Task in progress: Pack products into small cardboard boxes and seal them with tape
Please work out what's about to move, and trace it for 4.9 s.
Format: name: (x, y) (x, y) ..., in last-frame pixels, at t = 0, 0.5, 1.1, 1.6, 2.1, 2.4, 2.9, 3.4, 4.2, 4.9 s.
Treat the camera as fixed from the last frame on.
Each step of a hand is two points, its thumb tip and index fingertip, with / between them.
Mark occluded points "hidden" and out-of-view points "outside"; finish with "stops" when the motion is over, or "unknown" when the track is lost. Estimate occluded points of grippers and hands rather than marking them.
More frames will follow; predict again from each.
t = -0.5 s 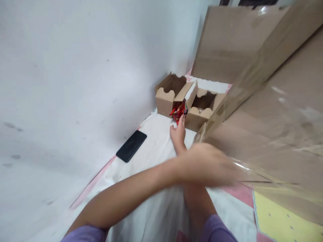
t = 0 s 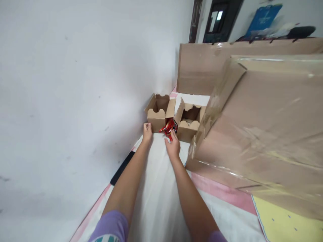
small cardboard box with notched flaps: (159, 112) (156, 126) (142, 198) (195, 235) outside outside outside outside outside outside
red snack packet: (170, 128) (164, 147) outside outside outside outside hidden outside hidden hidden
left hand: (149, 123)/(151, 125) (141, 133)/(144, 137) (95, 198)/(109, 200) unknown
right hand: (166, 139)/(171, 130) (160, 158)/(162, 149) outside unknown

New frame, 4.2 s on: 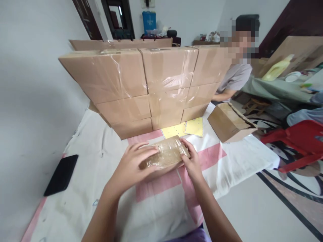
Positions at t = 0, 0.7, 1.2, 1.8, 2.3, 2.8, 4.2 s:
small cardboard box with notched flaps: (163, 158) (155, 153) stops
left hand: (159, 167)/(160, 151) (185, 199)/(185, 210) (191, 169)/(184, 150) (193, 166)/(187, 147) (197, 166)/(193, 148) (195, 166)/(193, 147) (198, 166)/(193, 149)
right hand: (180, 153)/(181, 139) (199, 155)/(197, 159) (194, 160)/(197, 164) (197, 159)/(201, 163) (198, 162)/(201, 166) (199, 166)/(201, 171) (198, 168)/(201, 174)

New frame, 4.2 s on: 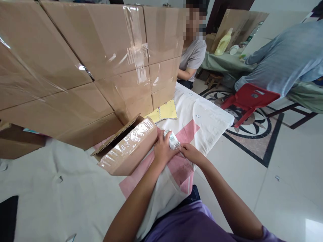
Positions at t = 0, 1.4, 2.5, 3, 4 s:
small cardboard box with notched flaps: (126, 146) (133, 149) (125, 150) (124, 151) (129, 150)
left hand: (178, 146)/(171, 132) (138, 156)/(135, 141) (129, 144)/(123, 129) stops
right hand: (178, 148)/(183, 152) (147, 131)/(147, 131) (134, 138)/(136, 135) (136, 136)/(134, 135) unknown

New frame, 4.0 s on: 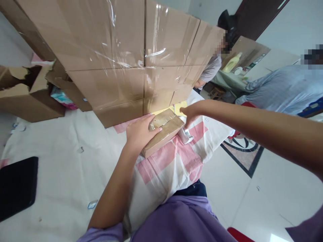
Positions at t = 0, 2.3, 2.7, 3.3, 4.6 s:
small cardboard box with notched flaps: (161, 132) hidden hidden (205, 94) (205, 94)
small cardboard box with notched flaps: (28, 93) (12, 83) (12, 85) (24, 149) (136, 144)
pink and light blue packet: (63, 98) hidden (55, 89) (87, 157) (173, 156)
left hand: (161, 127)/(156, 115) (54, 107)/(3, 110) (56, 108)/(5, 110) (75, 170)/(10, 172) (103, 136)/(104, 142)

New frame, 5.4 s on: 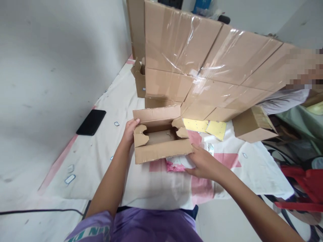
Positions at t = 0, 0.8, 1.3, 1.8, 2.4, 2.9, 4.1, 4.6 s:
small cardboard box with notched flaps: hidden (161, 138) (161, 139) (161, 139) (159, 147) (167, 143) (168, 145) (166, 146)
pink and light blue packet: (179, 163) (176, 166) (180, 165) (186, 164) (167, 140) (157, 136) (160, 146) (161, 145)
right hand: (186, 167)/(184, 159) (183, 173)/(181, 159) (187, 174)/(182, 161) (191, 171)/(188, 157) (175, 156)/(170, 126) (164, 144)/(161, 134) (162, 151)/(157, 140) (168, 154)/(170, 149)

